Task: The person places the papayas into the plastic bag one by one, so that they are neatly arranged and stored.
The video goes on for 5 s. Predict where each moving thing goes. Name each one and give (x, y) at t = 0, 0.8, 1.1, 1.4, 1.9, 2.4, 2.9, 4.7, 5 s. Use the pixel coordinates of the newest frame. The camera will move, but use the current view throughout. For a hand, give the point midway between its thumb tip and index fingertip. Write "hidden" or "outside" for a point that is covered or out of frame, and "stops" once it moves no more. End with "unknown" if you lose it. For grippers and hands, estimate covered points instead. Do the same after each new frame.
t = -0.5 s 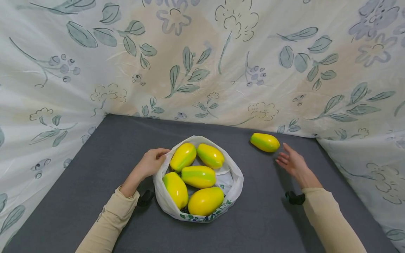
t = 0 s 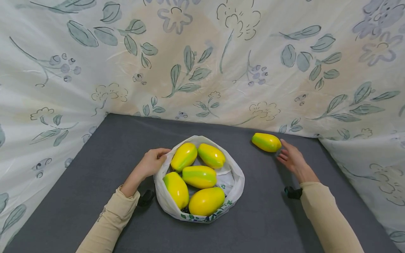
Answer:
yellow-green papaya: (266, 143) (266, 143) (266, 142) (266, 142) (265, 143) (259, 147) (254, 151) (233, 169) (230, 172)
right hand: (289, 142) (280, 139) (278, 138) (278, 139) (275, 142) (267, 147) (261, 151) (240, 170) (237, 173)

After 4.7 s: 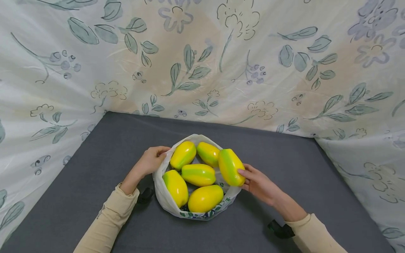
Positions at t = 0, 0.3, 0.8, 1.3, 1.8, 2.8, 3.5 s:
yellow-green papaya: (232, 167) (229, 171) (228, 174) stops

